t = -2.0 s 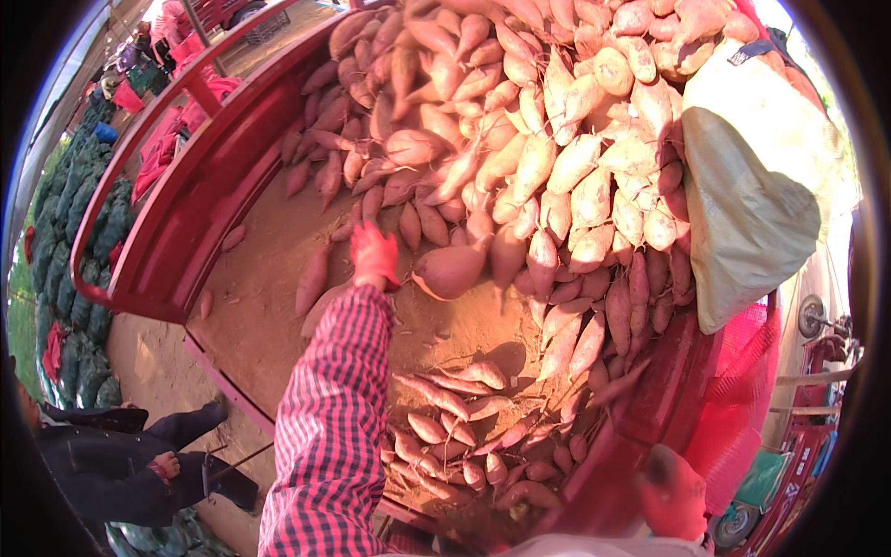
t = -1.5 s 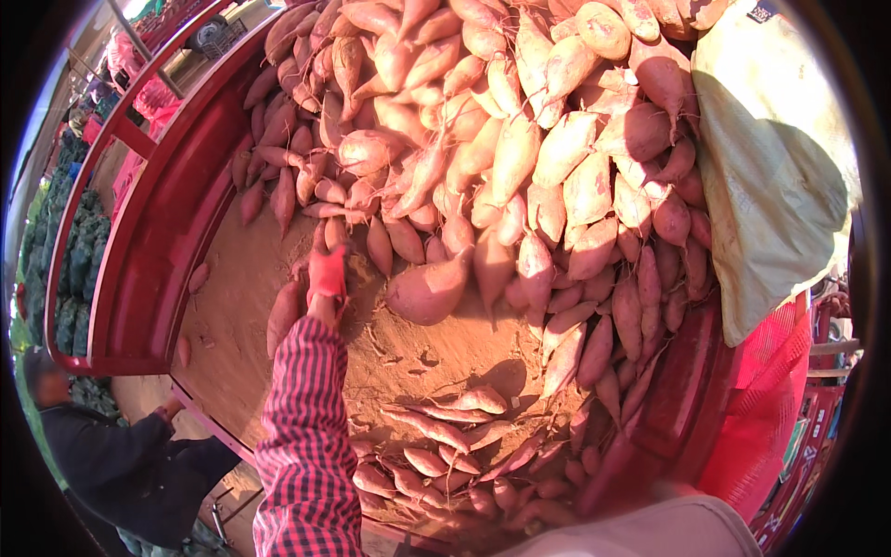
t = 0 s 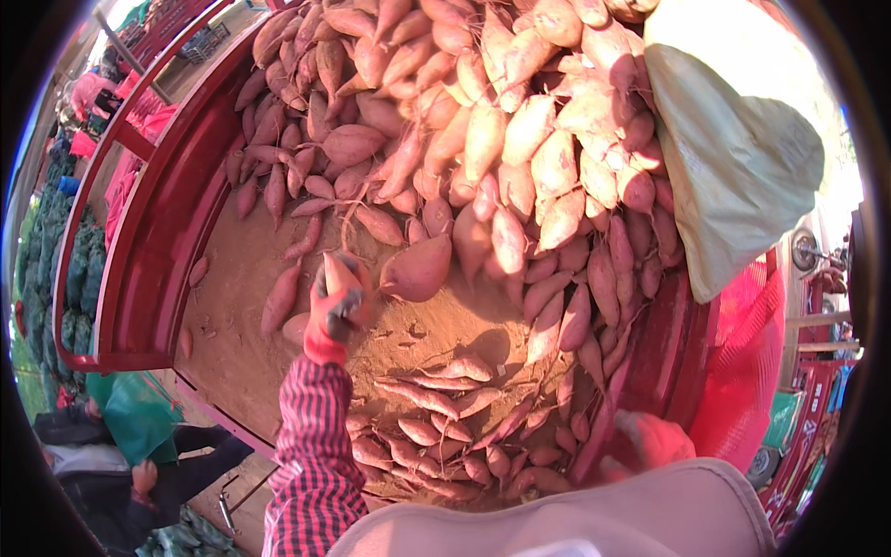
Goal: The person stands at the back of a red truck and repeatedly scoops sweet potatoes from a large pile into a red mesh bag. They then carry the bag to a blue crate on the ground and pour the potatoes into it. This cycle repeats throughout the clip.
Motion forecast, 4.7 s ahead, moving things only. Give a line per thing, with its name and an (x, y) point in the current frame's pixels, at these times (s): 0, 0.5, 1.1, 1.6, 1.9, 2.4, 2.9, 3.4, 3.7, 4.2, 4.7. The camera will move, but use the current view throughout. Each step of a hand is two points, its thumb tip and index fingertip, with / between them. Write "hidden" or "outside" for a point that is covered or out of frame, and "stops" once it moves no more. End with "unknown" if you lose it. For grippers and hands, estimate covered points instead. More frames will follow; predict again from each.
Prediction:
pair of tapered sweet potatoes: (338, 276) (664, 429) (687, 427) (618, 523) outside outside hidden hidden hidden hidden hidden
plump oval sweet potato: hidden hidden (345, 255) outside outside outside outside outside outside outside (423, 456)
left hand: (354, 282)/(349, 255) (594, 395)/(617, 385) (359, 255)/(347, 245) outside/(566, 547) outside outside outside outside outside outside (437, 458)/(436, 450)
right hand: (611, 470)/(621, 417) (635, 491)/(661, 385) (716, 462)/(668, 379) (630, 552)/(600, 492) outside outside outside outside outside outside (620, 541)/(625, 513)

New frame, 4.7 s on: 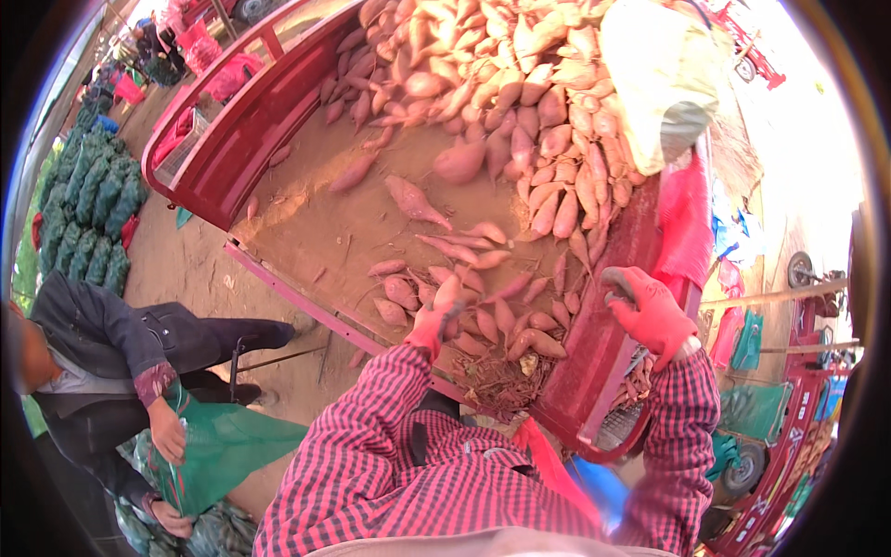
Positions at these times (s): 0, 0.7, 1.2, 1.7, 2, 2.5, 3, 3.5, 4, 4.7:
plump oval sweet potato: (445, 295) (505, 274) (505, 274) (505, 274) (505, 274) (505, 274) (505, 274) (505, 274) hidden hidden
stubby sweet potato: hidden hidden hidden hidden hidden (606, 272) (618, 265) (626, 267) (595, 264) (638, 264)
left hand: (456, 301)/(454, 303) (414, 290)/(382, 291) (425, 272)/(401, 260) (546, 333)/(543, 318) (562, 316)/(563, 293) (588, 276)/(611, 289) (598, 305)/(593, 315) (449, 264)/(441, 254) (542, 306)/(530, 281) (457, 268)/(505, 253)
right hand: (614, 309)/(611, 280) (614, 297)/(613, 284) (603, 294)/(601, 280) (597, 292)/(600, 281) (602, 293)/(605, 276) (595, 264)/(604, 242) (604, 262)/(614, 226) (615, 263)/(612, 240) (590, 279)/(590, 243) (659, 277)/(630, 256)

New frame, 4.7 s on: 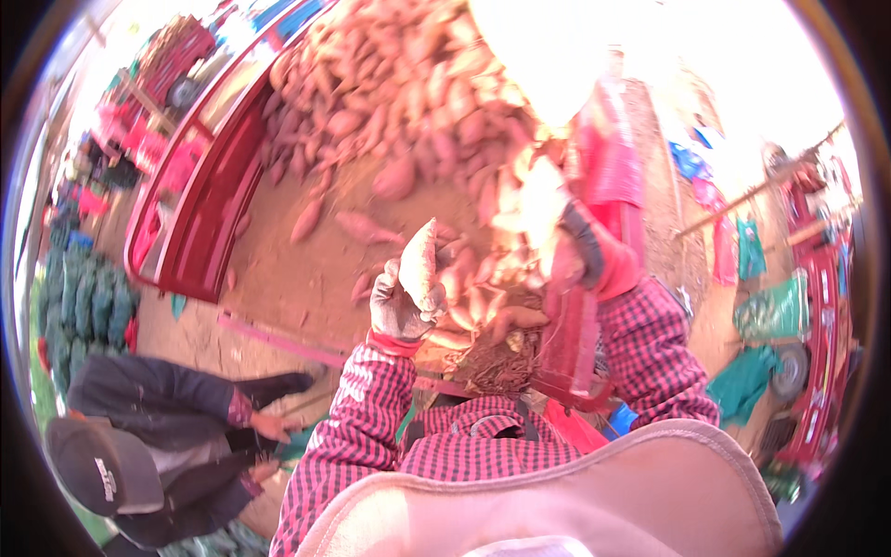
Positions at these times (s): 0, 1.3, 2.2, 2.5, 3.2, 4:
stubby sweet potato: (543, 206) (657, 480) hidden hidden hidden hidden
left hand: (388, 270)/(430, 244) (599, 324)/(615, 305) (587, 314)/(604, 300) (605, 320)/(615, 303) (474, 406)/(465, 391) (448, 300)/(443, 287)
right hand: (567, 209)/(535, 202) (679, 486)/(673, 478) (663, 490)/(656, 483) (671, 416)/(672, 409) (589, 276)/(586, 250) (553, 248)/(560, 238)

